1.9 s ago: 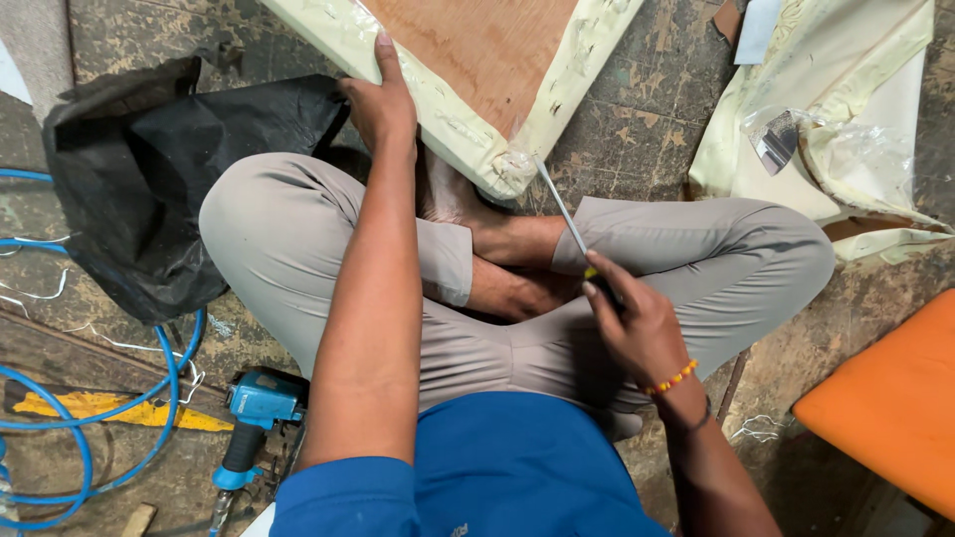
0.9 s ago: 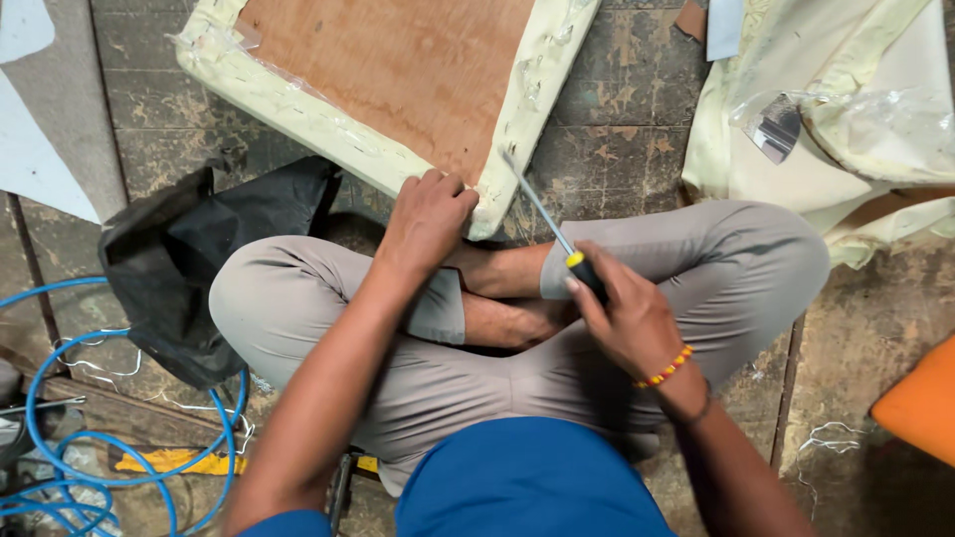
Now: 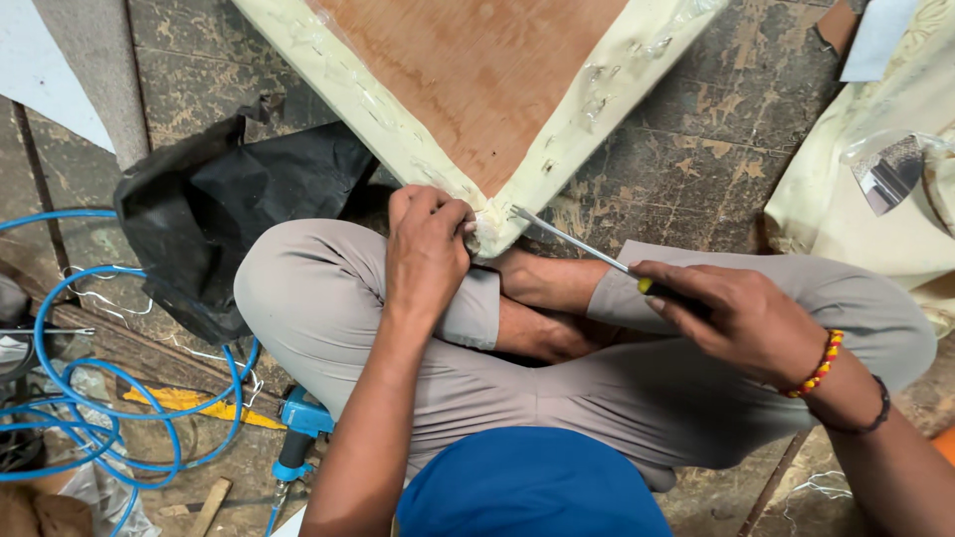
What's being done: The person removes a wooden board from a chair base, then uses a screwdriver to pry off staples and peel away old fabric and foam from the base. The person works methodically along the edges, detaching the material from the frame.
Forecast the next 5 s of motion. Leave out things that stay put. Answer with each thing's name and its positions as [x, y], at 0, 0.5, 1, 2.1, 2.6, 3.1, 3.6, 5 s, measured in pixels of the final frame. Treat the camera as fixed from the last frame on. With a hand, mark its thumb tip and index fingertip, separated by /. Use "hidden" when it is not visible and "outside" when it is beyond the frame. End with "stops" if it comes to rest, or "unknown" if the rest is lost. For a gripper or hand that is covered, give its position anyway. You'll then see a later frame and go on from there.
square plywood chair base with cream fabric edging: [475, 67] [487, 78] [480, 63] [485, 42] [492, 59] [493, 68] [488, 46] [468, 22]
screwdriver with black and yellow handle: [618, 267] [621, 253] [590, 266] [594, 294] [568, 298] [564, 290] [558, 266] [563, 147]
left hand: [463, 227]/[469, 218] [467, 221]/[403, 154] [457, 206]/[387, 143] [457, 225]/[478, 205] [465, 237]/[462, 222] [475, 228]/[464, 227] [466, 219]/[453, 215] [472, 208]/[477, 201]
right hand: [662, 310]/[634, 266] [660, 294]/[630, 245] [620, 301]/[599, 259] [623, 349]/[615, 297] [599, 350]/[581, 299] [594, 340]/[580, 291] [599, 308]/[571, 268] [526, 185]/[561, 169]

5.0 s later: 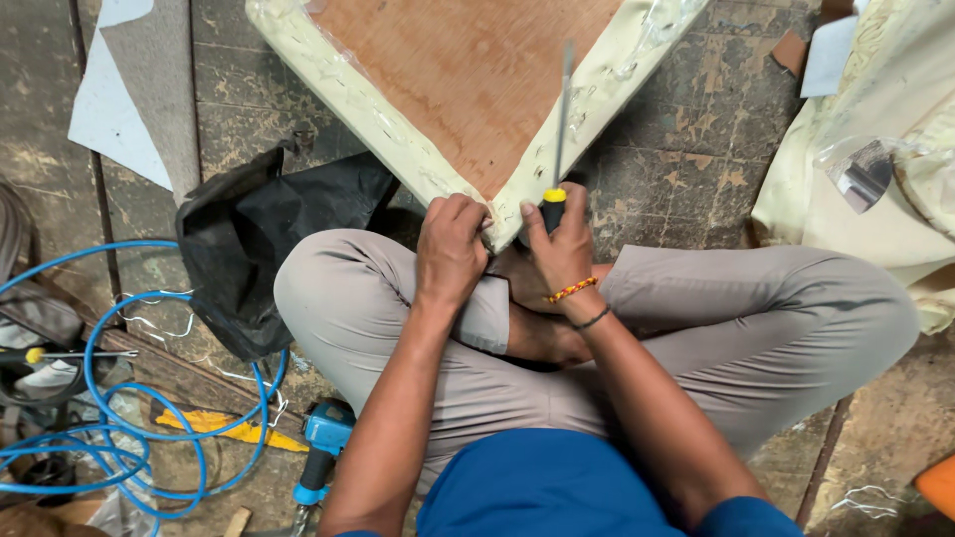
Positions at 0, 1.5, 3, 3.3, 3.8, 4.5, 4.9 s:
square plywood chair base with cream fabric edging: [470, 67] [470, 93] [488, 111] [490, 101] [487, 97] [497, 93] [478, 55]
screwdriver with black and yellow handle: [558, 167] [571, 211] [570, 292] [574, 281] [584, 300] [582, 308] [615, 144]
left hand: [479, 223]/[483, 216] [469, 217]/[458, 218] [488, 208]/[477, 215] [482, 202]/[471, 209] [487, 196]/[472, 192] [515, 190]/[505, 179] [501, 202]/[486, 195]
right hand: [527, 203]/[558, 187] [558, 263]/[576, 228] [593, 320]/[584, 286] [602, 318]/[586, 281] [601, 341]/[592, 298] [603, 345]/[592, 312] [565, 183]/[591, 185]

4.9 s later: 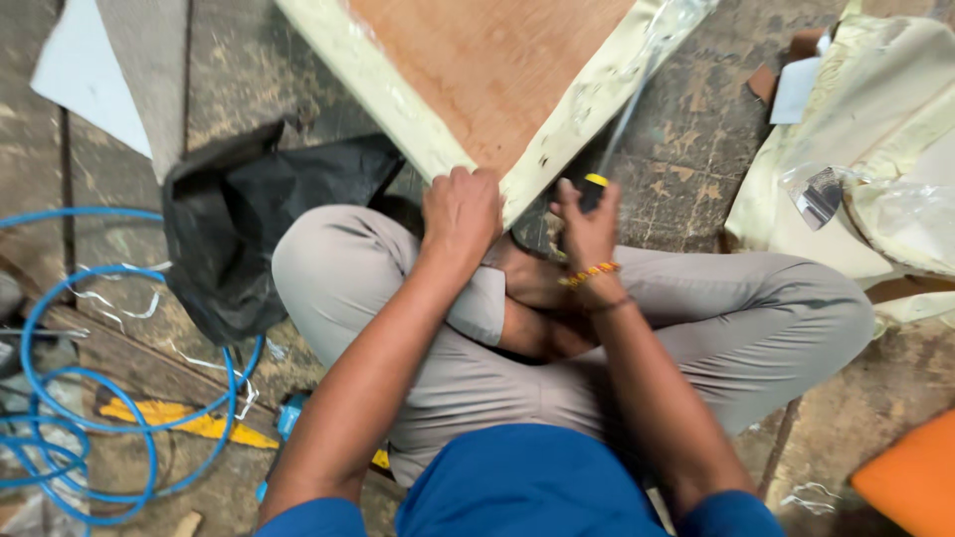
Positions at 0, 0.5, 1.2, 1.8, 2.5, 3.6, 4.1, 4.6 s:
square plywood chair base with cream fabric edging: [492, 52] [479, 16] outside outside [481, 19] [473, 44] [463, 58] [445, 81]
screwdriver with black and yellow handle: [609, 152] [571, 146] [546, 136] [566, 163] [600, 142] [585, 283] [590, 292] [602, 292]
small crumpled scrap of clear plastic: hidden hidden hidden [526, 187] [753, 102] stops
left hand: [498, 198]/[484, 190] [467, 211]/[458, 215] [472, 251]/[456, 254] [513, 195]/[512, 183] [322, 21]/[347, 46] [530, 230]/[521, 204] [548, 208]/[550, 197] [551, 219]/[547, 210]
right hand: [560, 185]/[583, 189] [520, 165]/[551, 166] [516, 150]/[540, 158] [535, 205]/[549, 198] [559, 170]/[575, 166] [590, 329]/[591, 301] [604, 339]/[595, 303] [619, 338]/[608, 303]

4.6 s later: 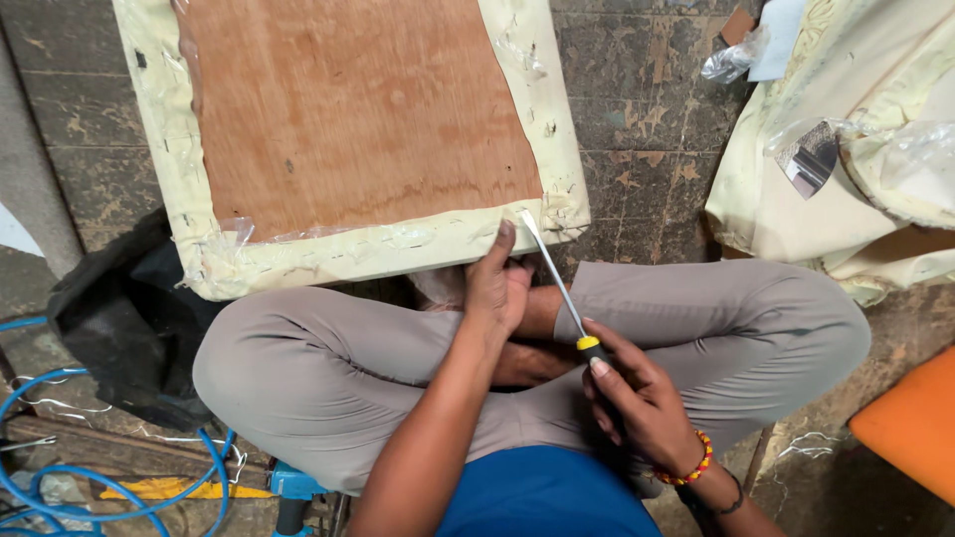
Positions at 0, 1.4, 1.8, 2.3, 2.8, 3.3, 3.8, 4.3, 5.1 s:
square plywood chair base with cream fabric edging: [355, 104] [354, 87] [352, 88] [355, 88] [347, 87] [349, 88] [348, 80] [350, 80] [346, 61]
screwdriver with black and yellow handle: [575, 316] [554, 319] [554, 304] [556, 298] [553, 303] [547, 300] [533, 300] [525, 287] [525, 277]
left hand: [512, 233]/[508, 217] [507, 224]/[497, 204] [513, 226]/[502, 207] [516, 219]/[502, 202] [518, 230]/[501, 206] [506, 216]/[491, 197] [451, 207]/[469, 188] [475, 205]/[477, 190] [468, 199]/[479, 184]
right hand: [596, 370]/[583, 324] [569, 364]/[566, 320] [586, 350]/[567, 313] [572, 341]/[564, 303] [570, 353]/[561, 310] [568, 342]/[557, 305] [555, 345]/[545, 305] [559, 324]/[539, 294] [556, 313]/[537, 283]

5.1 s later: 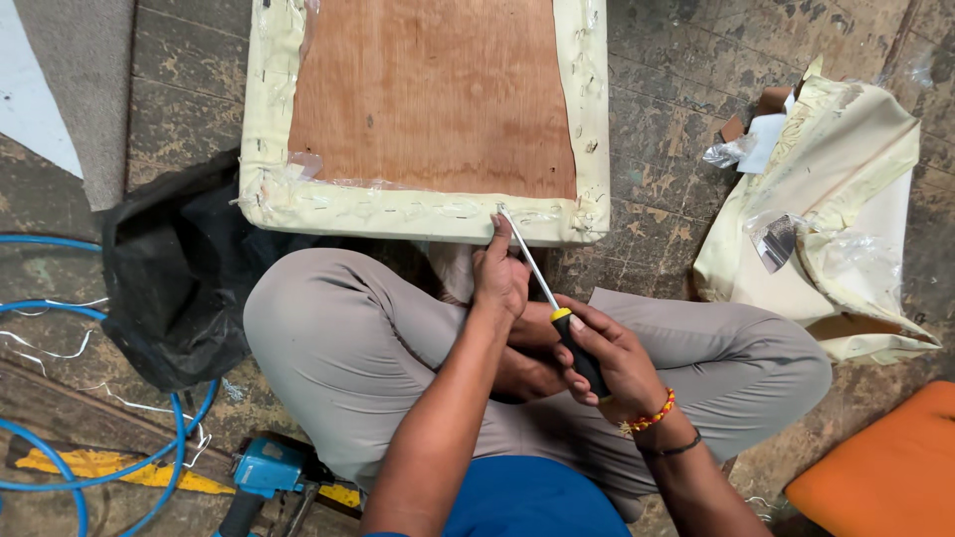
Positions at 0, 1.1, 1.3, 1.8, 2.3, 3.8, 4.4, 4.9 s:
square plywood chair base with cream fabric edging: [428, 81] [464, 83] [463, 85] [462, 75] [463, 71] [462, 80] [468, 61] [492, 76]
screwdriver with black and yellow handle: [548, 292] [550, 290] [543, 289] [556, 279] [531, 277] [534, 273] [558, 247] [556, 280]
left hand: [500, 220]/[507, 212] [470, 201]/[498, 187] [470, 200]/[492, 187] [470, 195]/[496, 180] [486, 198]/[502, 185] [469, 200]/[499, 189] [488, 183]/[506, 180] [497, 202]/[510, 193]
right hand: [574, 327]/[555, 301] [576, 320]/[557, 297] [563, 320]/[550, 295] [565, 323]/[563, 289] [550, 309]/[537, 283] [560, 295]/[542, 276] [578, 288]/[561, 254] [578, 319]/[565, 289]

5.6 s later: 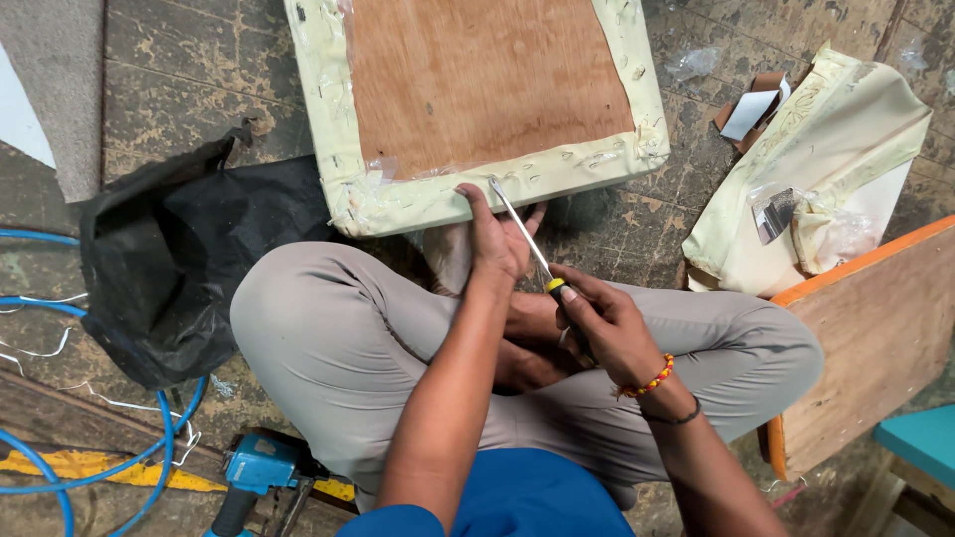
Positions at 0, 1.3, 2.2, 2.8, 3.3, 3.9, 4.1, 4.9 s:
square plywood chair base with cream fabric edging: [480, 69] [484, 63] [479, 51] [494, 51] [497, 64] [493, 43] [497, 48] [499, 51]
screwdriver with black and yellow handle: [543, 264] [522, 269] [523, 266] [546, 269] [546, 262] [540, 271] [533, 272] [527, 283]
left hand: [459, 188]/[492, 173] [440, 197]/[484, 172] [389, 153]/[349, 137] [366, 103]/[354, 138] [383, 122]/[357, 155] [385, 115]/[360, 151] stops
right hand: [566, 294]/[550, 270] [548, 292]/[530, 273] [537, 306]/[534, 265] [566, 309]/[553, 273] [571, 304]/[554, 267] [559, 308]/[546, 275] [551, 310]/[544, 277] [539, 324]/[542, 287]

